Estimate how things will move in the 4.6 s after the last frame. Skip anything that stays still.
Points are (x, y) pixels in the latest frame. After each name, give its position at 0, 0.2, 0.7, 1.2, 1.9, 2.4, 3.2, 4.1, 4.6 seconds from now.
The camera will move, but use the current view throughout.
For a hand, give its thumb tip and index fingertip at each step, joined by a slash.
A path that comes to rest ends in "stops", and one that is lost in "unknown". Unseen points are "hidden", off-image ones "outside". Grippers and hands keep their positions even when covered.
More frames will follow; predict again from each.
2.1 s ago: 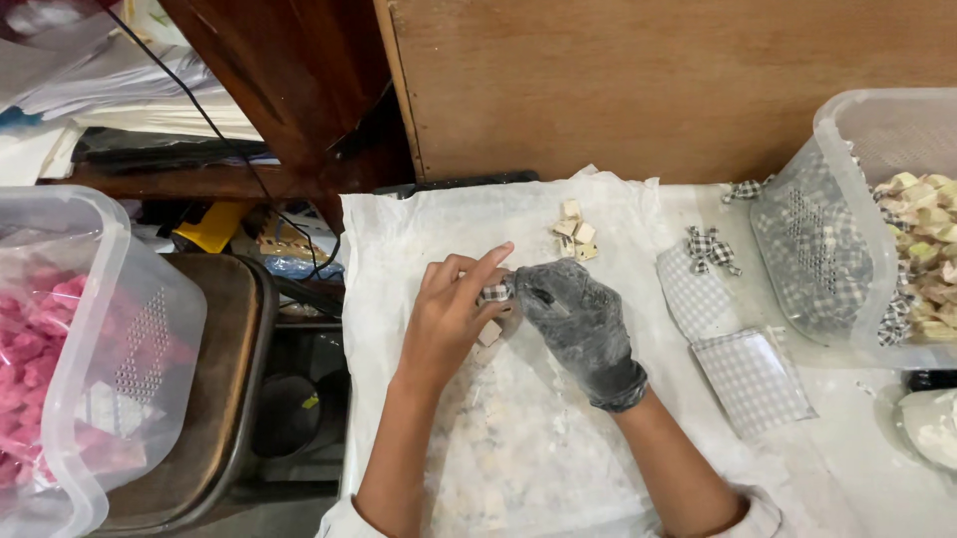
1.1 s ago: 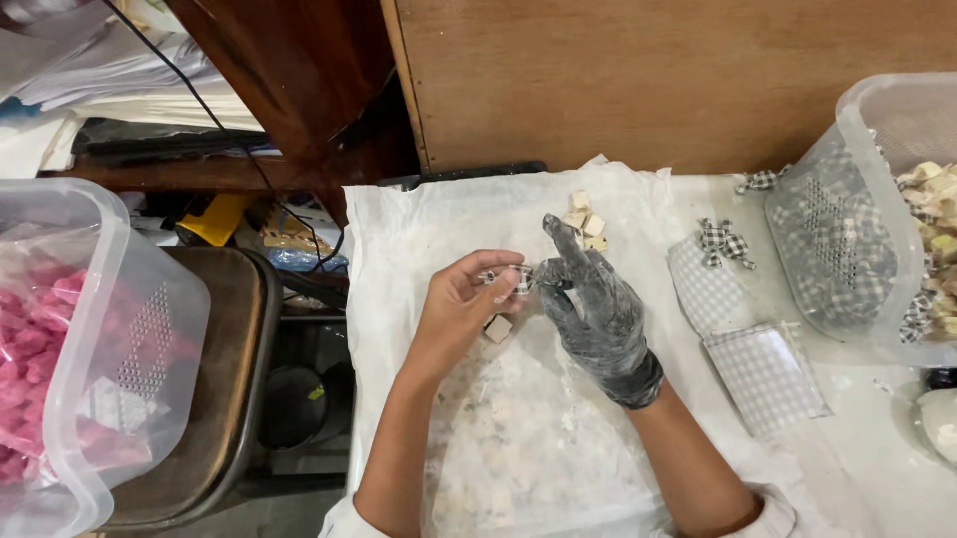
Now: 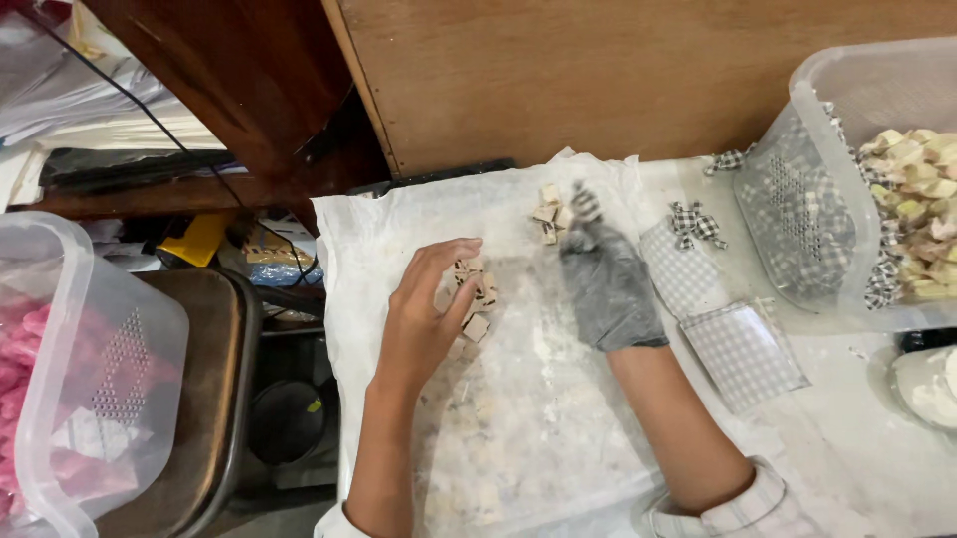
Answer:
thin stack of checkered wrappers: (683, 275) (683, 275) (682, 301) (659, 239) (506, 311) (514, 311) (508, 314) (638, 329) (714, 337)
single checkered wrapper sheet: hidden hidden hidden hidden hidden hidden hidden (449, 220) (353, 215)
left hand: (479, 278)/(477, 255) (482, 277)/(487, 259) (474, 275)/(492, 268) (485, 279)/(501, 276) (518, 324)/(485, 296) (515, 329)/(489, 289) (517, 350)/(491, 291) (425, 253)/(411, 228) (333, 247)/(344, 241)
right hand: (546, 235)/(538, 204) (577, 211)/(570, 189) (655, 272)/(661, 230) (671, 220)/(664, 213) (511, 299)/(517, 287) (510, 292)/(517, 281) (512, 298)/(517, 290) (708, 201)/(697, 207) (465, 341)/(452, 309)

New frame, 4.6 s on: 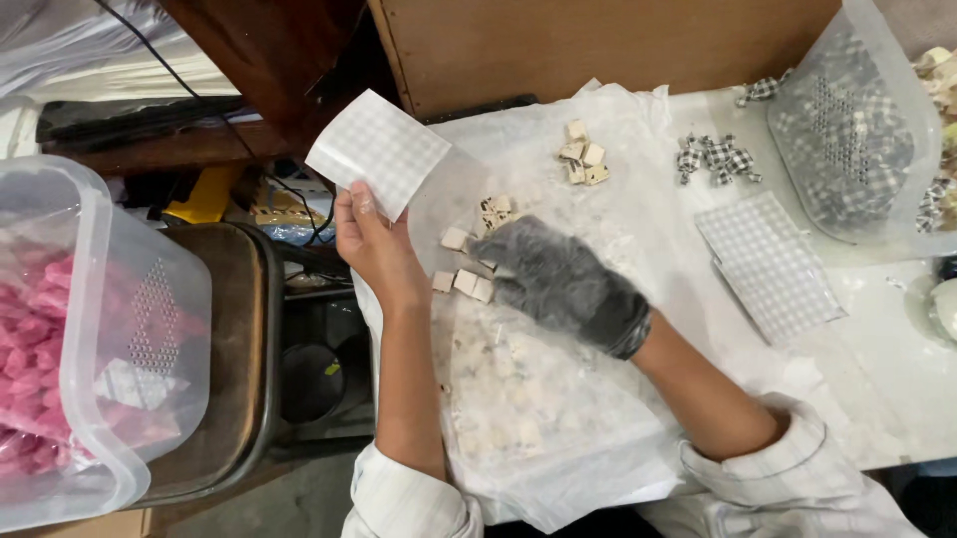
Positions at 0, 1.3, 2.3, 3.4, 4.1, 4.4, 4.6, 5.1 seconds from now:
single checkered wrapper sheet: (378, 154) (409, 170) (411, 172) stops
speckled cream nougat cube: hidden (606, 242) (605, 215) (558, 217) (562, 215) (571, 212) (568, 220) (557, 225)
left hand: (360, 189)/(371, 183) (382, 185)/(394, 190) (388, 183)/(400, 193) stops
right hand: (500, 282)/(486, 250) (537, 250)/(536, 234) (597, 230)/(589, 195) (554, 221)/(545, 199) (558, 217)/(549, 206) (563, 224)/(558, 198) (555, 231)/(553, 210) (554, 231)/(543, 212)

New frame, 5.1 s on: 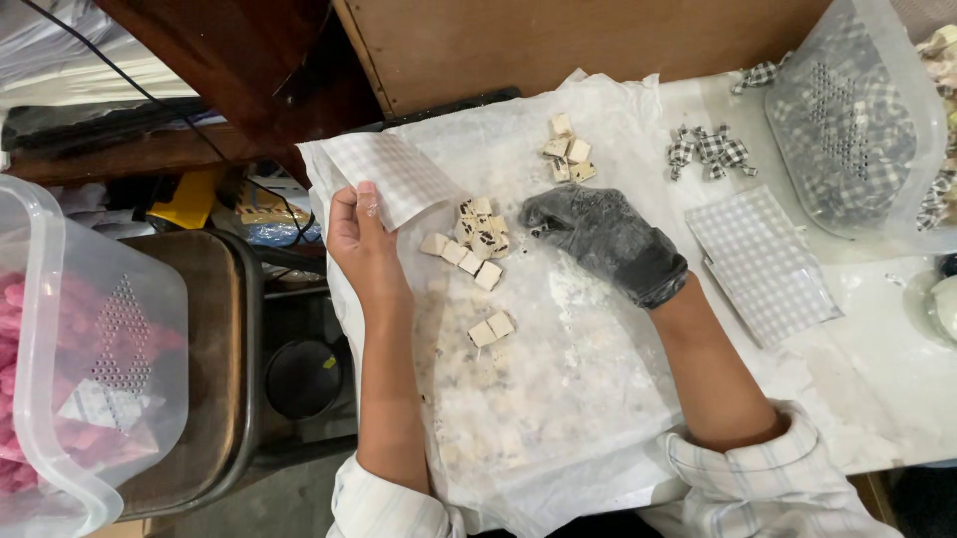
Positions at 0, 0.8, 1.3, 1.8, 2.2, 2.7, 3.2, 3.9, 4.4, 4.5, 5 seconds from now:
single checkered wrapper sheet: (389, 176) (392, 178) (480, 195) (452, 175) (458, 181) (507, 205) (494, 177) (471, 172) (470, 172) (481, 179) (511, 197)
speckled cream nougat cube: (537, 229) (538, 222) (521, 216) (556, 196) (543, 210) (526, 214) (537, 205) (551, 195) (544, 193) (538, 204) (525, 211)
left hand: (364, 191)/(377, 199) (368, 189)/(379, 200) (438, 199)/(433, 218) (415, 191)/(412, 210) (426, 193)/(422, 209) (473, 214)/(472, 228) (453, 211)/(457, 210) (426, 205)/(429, 200) (431, 205)/(436, 201) (447, 210)/(456, 205) (465, 218)/(478, 213)
right hand: (535, 234)/(524, 213) (529, 245)/(521, 203) (499, 227)/(513, 185) (539, 211)/(553, 156) (538, 210)/(541, 176) (516, 213)/(538, 176) (554, 189)/(568, 149) (584, 182)/(566, 170) (529, 200)/(535, 179) (525, 201)/(545, 180) (527, 224)/(551, 178)

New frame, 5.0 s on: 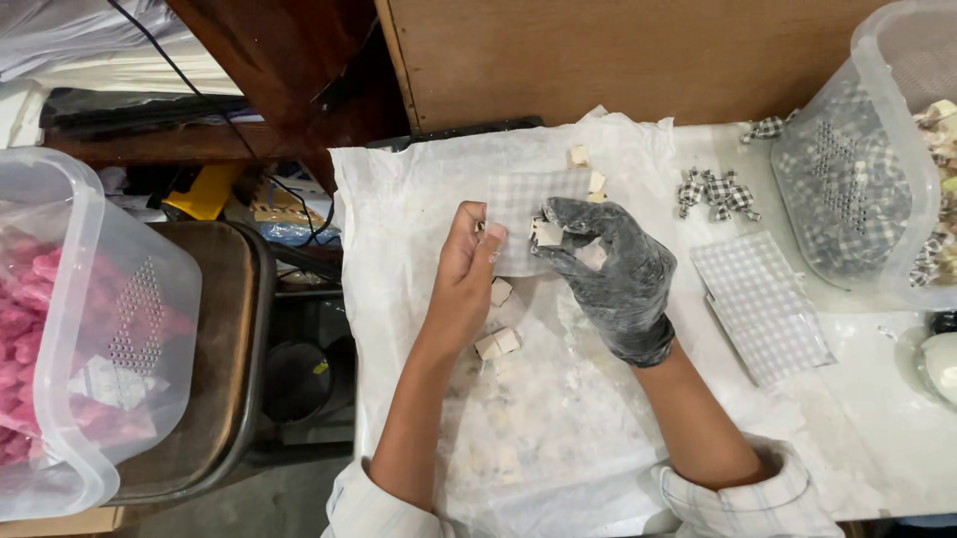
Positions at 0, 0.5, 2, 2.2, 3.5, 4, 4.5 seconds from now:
single checkered wrapper sheet: (531, 220) (533, 219) (540, 228) (538, 230) (535, 214) (507, 212) (500, 204)
speckled cream nougat cube: (546, 233) (542, 235) (545, 234) (544, 236) (525, 224) hidden hidden
left hand: (484, 235)/(497, 232) (489, 233)/(501, 234) (522, 245)/(524, 220) (526, 246)/(524, 218) (525, 235)/(524, 214) (517, 241)/(521, 225) (513, 236)/(513, 203)
right hand: (544, 246)/(572, 205) (556, 250)/(575, 193) (540, 247)/(565, 208) (546, 253)/(561, 207) (543, 248)/(558, 208) (512, 239)/(528, 194) (509, 229)/(508, 181)

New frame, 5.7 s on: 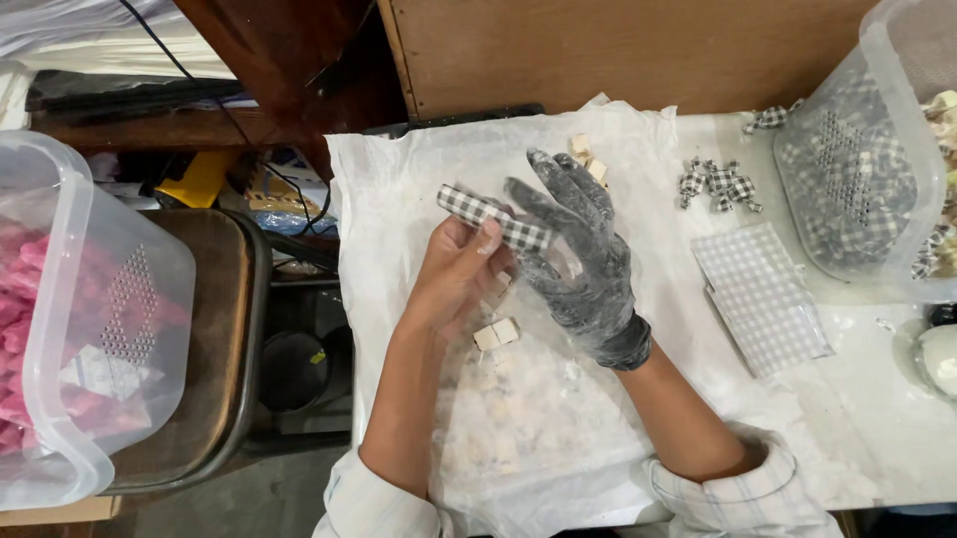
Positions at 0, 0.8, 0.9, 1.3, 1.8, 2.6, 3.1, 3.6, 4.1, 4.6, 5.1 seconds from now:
single checkered wrapper sheet: (495, 218) (487, 215) (480, 212) (494, 213) (484, 214) (481, 210) (547, 210) (530, 206) (526, 216) stops
left hand: (494, 225)/(500, 221) (496, 212)/(499, 197) (489, 212)/(489, 195) (496, 209)/(500, 195) (460, 197)/(495, 197) (496, 210)/(491, 203) (534, 228)/(535, 196) (527, 226)/(517, 221) (527, 221)/(517, 215) (524, 221)/(507, 216) (519, 220)/(513, 224)
right hand: (490, 257)/(518, 192) (503, 245)/(532, 205) (504, 241)/(531, 201) (517, 244)/(528, 210) (521, 242)/(516, 210) (533, 228)/(546, 217) (526, 228)/(573, 186) (522, 220)/(543, 196) (548, 238)/(553, 210) (512, 248)/(530, 209) (505, 249)/(518, 217)

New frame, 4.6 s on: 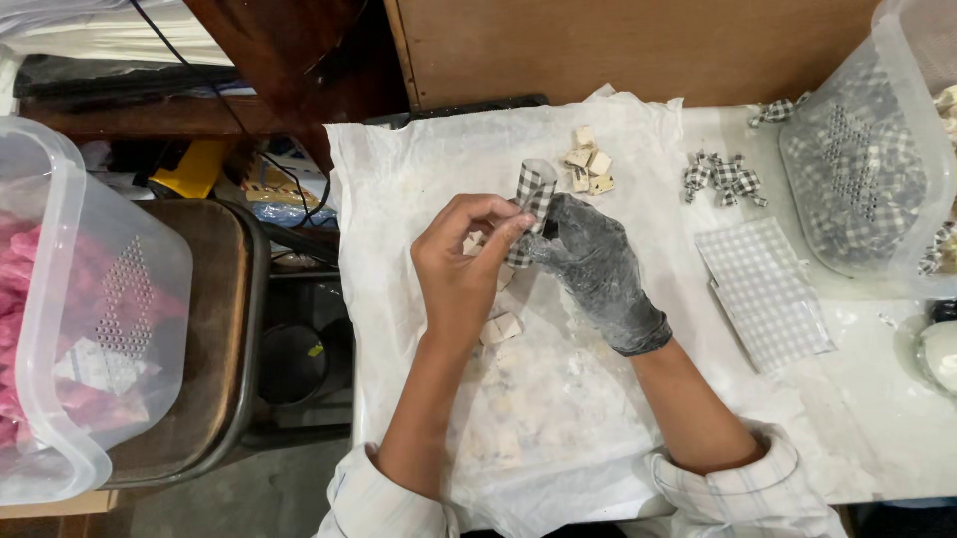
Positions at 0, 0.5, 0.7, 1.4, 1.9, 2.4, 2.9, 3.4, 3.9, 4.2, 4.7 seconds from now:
single checkered wrapper sheet: (531, 208) (532, 211) (534, 214) (561, 198) (496, 191) (526, 226) (519, 222) (516, 225) (518, 226) (520, 231) (526, 230)
left hand: (531, 216)/(514, 210) (527, 214)/(521, 219) (518, 210)/(509, 208) (537, 215)/(539, 196) (495, 205)/(495, 181) (516, 239)/(518, 212) (535, 242)/(526, 199) (530, 240)/(521, 207) (525, 240)/(519, 208) (532, 245)/(527, 213) (534, 244)/(535, 215)
right hand: (516, 243)/(534, 203) (509, 244)/(522, 211) (516, 229)/(531, 202) (538, 210)/(566, 184) (512, 223)/(541, 180) (527, 235)/(541, 186) (532, 227)/(544, 190) (534, 221)/(540, 198) (556, 213)/(556, 195) (576, 221)/(569, 205) (540, 227)/(539, 213)

